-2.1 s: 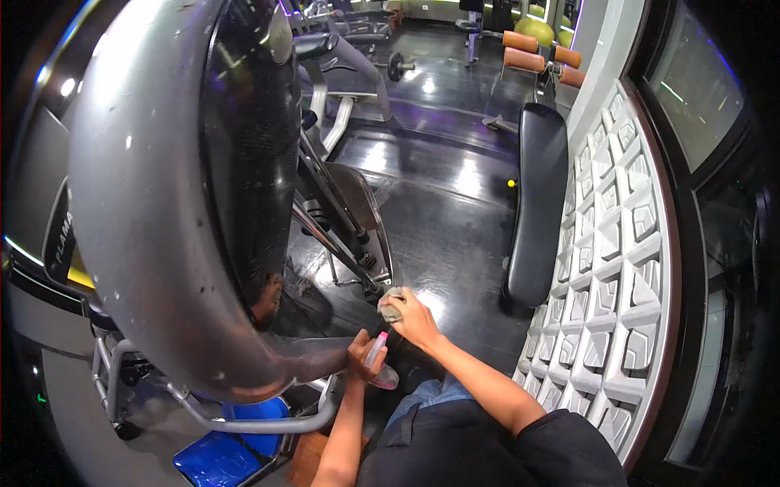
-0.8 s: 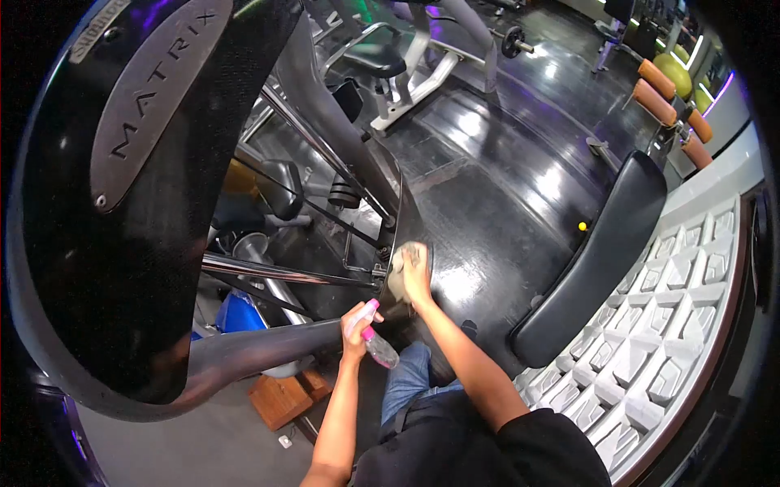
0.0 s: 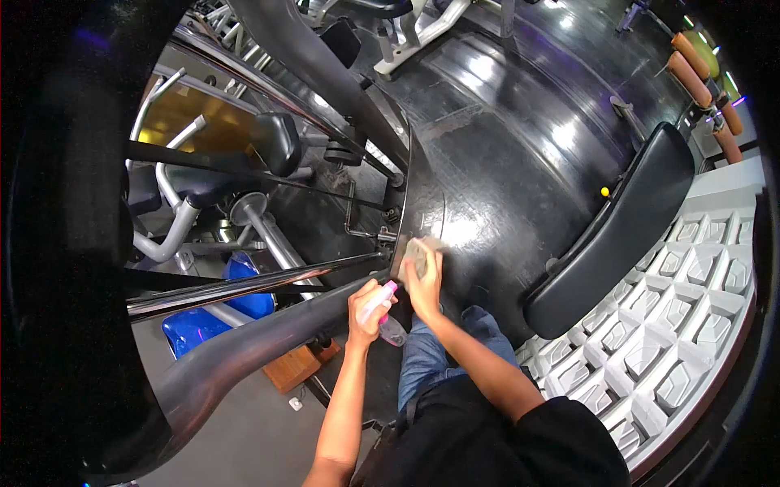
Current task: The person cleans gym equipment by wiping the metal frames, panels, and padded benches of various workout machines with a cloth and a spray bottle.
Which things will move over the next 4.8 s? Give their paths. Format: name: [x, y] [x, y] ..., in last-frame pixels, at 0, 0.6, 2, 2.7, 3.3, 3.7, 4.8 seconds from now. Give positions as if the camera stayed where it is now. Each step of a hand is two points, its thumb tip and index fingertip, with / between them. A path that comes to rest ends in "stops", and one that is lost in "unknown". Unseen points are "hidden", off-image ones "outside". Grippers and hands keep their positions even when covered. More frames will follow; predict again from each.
crumpled beige cloth: [418, 254] [426, 240] [426, 250] [432, 221] [433, 206] [419, 265] [410, 275]
right hand: [409, 256]/[418, 241] [421, 230]/[429, 225] [424, 245]/[432, 237] [428, 219]/[435, 211] [427, 205]/[434, 194] [419, 252]/[426, 240] [406, 264]/[415, 248]

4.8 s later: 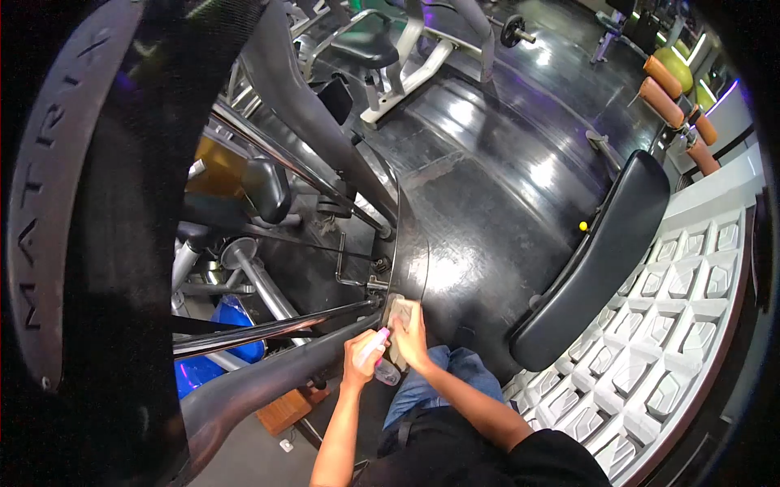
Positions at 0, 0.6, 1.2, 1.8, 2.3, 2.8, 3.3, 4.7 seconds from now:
clear spray bottle with pink nozzle: [380, 359] [379, 364] [380, 359] [399, 314] [398, 309] [403, 296] [409, 271] [407, 265]
crumpled beige cloth: [400, 320] [397, 299] [401, 296] [408, 259] [409, 283] [409, 266] [418, 238] [417, 277]
left hand: [384, 345]/[385, 339] [383, 345]/[385, 338] [382, 342]/[387, 339] [385, 293]/[387, 289] [376, 286]/[378, 273] [389, 272]/[392, 264] [401, 249]/[401, 251] [401, 249]/[401, 260]
right hand: [395, 310]/[404, 296] [399, 309]/[391, 290] [401, 294]/[398, 275] [409, 267]/[401, 251] [403, 269]/[405, 254] [405, 252]/[408, 241] [409, 236]/[413, 227] [415, 265]/[417, 263]

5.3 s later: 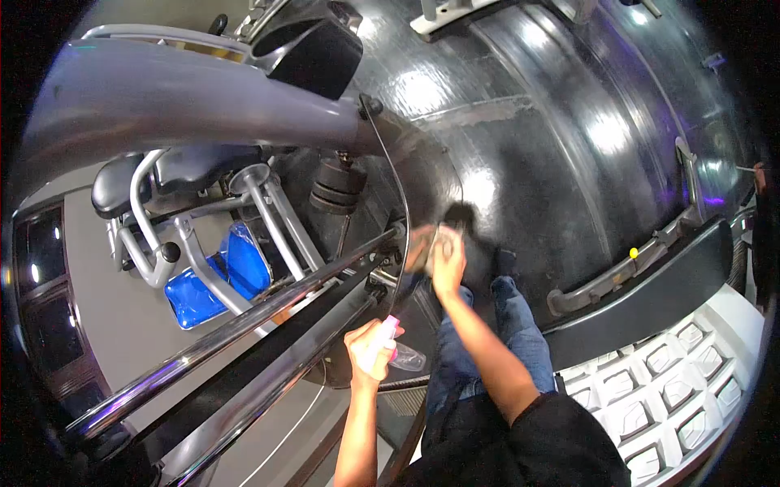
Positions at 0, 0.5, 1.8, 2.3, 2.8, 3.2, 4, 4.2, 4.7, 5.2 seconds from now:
clear spray bottle with pink nozzle: [396, 349] [397, 353] [400, 360] [401, 363] [409, 333] [423, 288] [434, 254] stops
crumpled beige cloth: [442, 241] [445, 201] [428, 229] [409, 230] [436, 244] [418, 166] [440, 206] [442, 190] [450, 211] [445, 189]
left hand: [393, 338]/[396, 326] [394, 334]/[398, 322] [396, 324]/[400, 303] [394, 330]/[396, 309] [396, 303]/[396, 283] [412, 250]/[409, 237] [430, 225]/[420, 222] [431, 226]/[422, 228] [436, 232]/[421, 229] [434, 233]/[422, 231]
right hand: [438, 239]/[443, 227] [438, 200]/[447, 188] [414, 233]/[427, 204] [412, 247]/[402, 226] [427, 226]/[430, 205] [407, 163]/[409, 149] [433, 212]/[433, 193] [435, 192]/[436, 181] [443, 215]/[444, 201] [440, 194]/[439, 180]

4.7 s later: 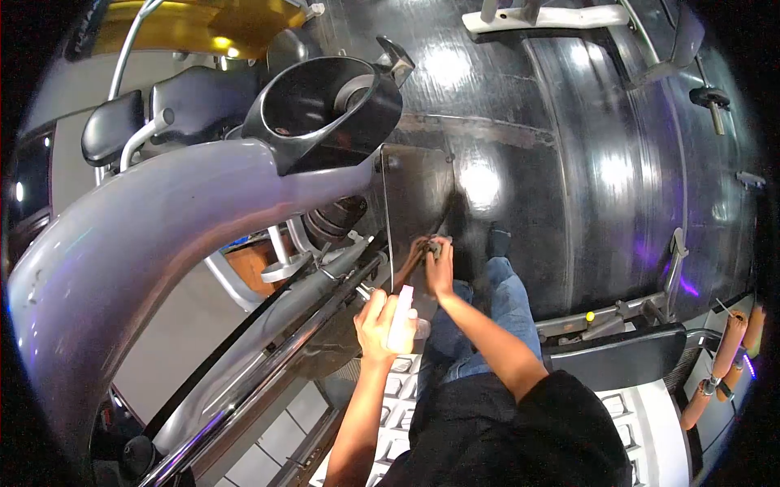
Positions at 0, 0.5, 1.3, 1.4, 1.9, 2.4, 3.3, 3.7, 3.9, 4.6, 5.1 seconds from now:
crumpled beige cloth: [435, 247] [437, 232] [442, 224] [439, 237] [438, 208] [431, 193] [420, 241] [419, 193] [416, 235] [407, 250] [398, 208]
right hand: [428, 248]/[433, 236] [431, 235]/[435, 221] [435, 225]/[441, 212] [436, 233]/[441, 220] [429, 210]/[437, 195] [423, 194]/[430, 179] [415, 244]/[419, 223] [414, 196]/[415, 176] [412, 245]/[409, 222] [410, 262]/[400, 243] [404, 219]/[386, 202]

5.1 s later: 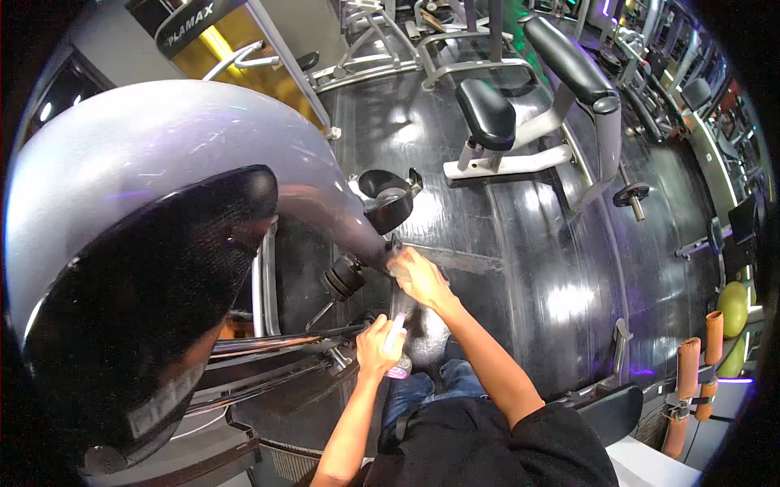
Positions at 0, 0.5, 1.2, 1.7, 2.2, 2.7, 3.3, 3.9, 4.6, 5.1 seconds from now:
clear spray bottle with pink nozzle: [396, 354] [395, 353] [408, 335] [410, 311] stops
crumpled beige cloth: [399, 267] [400, 264] [404, 256] [402, 271] [403, 261] [406, 248] [407, 267] [407, 253] [405, 245] [408, 256]
left hand: [402, 329]/[396, 327] [402, 330]/[395, 328] [405, 310]/[401, 315] [409, 290]/[407, 293] [411, 288]/[407, 292] [412, 287]/[408, 293] [413, 288]/[407, 295] [414, 294]/[406, 298] stops
right hand: [400, 275]/[393, 262] [401, 271]/[394, 256] [397, 234]/[399, 233] [397, 260]/[402, 259] [398, 260]/[401, 250] [400, 246]/[402, 238] [404, 264]/[405, 259] [404, 254]/[404, 245] [404, 245]/[403, 237] [405, 261]/[405, 250]

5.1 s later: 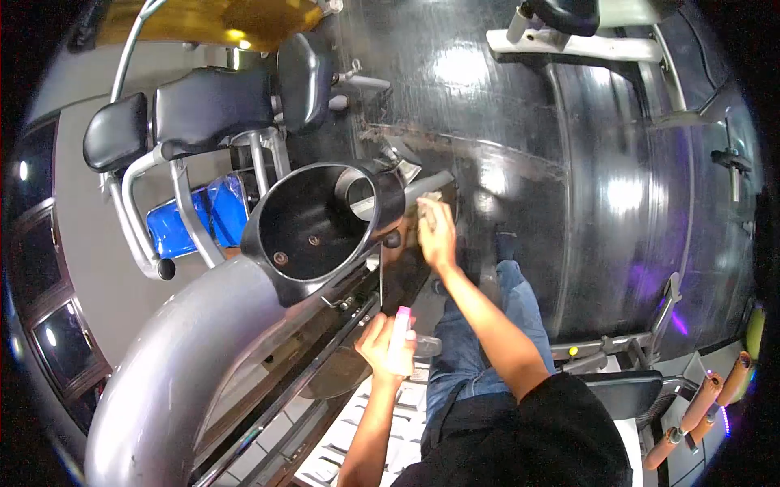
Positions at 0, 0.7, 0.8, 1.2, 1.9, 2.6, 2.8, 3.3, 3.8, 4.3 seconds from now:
clear spray bottle with pink nozzle: [411, 340] [415, 367] [417, 384] [463, 463] [587, 461] [616, 426] [625, 420] [638, 412] [633, 413] [628, 397]
crumpled beige cloth: [428, 208] [470, 315] [472, 338] [459, 395] [520, 465] [587, 447] [604, 439] [610, 404] stops
left hand: [414, 327]/[409, 318] [414, 356]/[404, 334] [414, 375]/[402, 354] [451, 463]/[441, 452] [575, 469]/[575, 462] [625, 428]/[621, 424] [631, 421]/[628, 419] [643, 415]/[640, 412] [641, 413]/[638, 409] [651, 385]/[639, 389]
right hand: [423, 216]/[422, 198] [454, 321]/[445, 290] [458, 353]/[444, 320] [447, 403]/[432, 388] [522, 465]/[521, 467] [589, 445]/[596, 448] [604, 436]/[610, 437] [616, 406]/[612, 402] stops

